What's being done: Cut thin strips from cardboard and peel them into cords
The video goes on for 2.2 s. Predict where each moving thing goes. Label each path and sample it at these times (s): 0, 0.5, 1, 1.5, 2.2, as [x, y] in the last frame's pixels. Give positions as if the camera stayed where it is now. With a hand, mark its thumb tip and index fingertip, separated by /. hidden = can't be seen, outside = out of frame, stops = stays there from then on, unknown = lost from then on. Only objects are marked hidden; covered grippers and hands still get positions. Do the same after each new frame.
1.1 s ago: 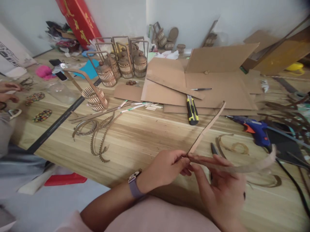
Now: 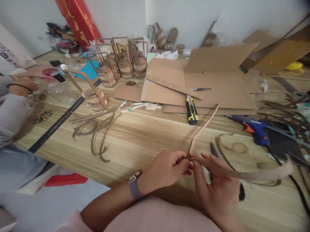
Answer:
right hand: [195, 162]/[193, 157] [194, 162]/[197, 159] [201, 159]/[210, 159] [196, 161]/[196, 160] [194, 161]/[197, 159]

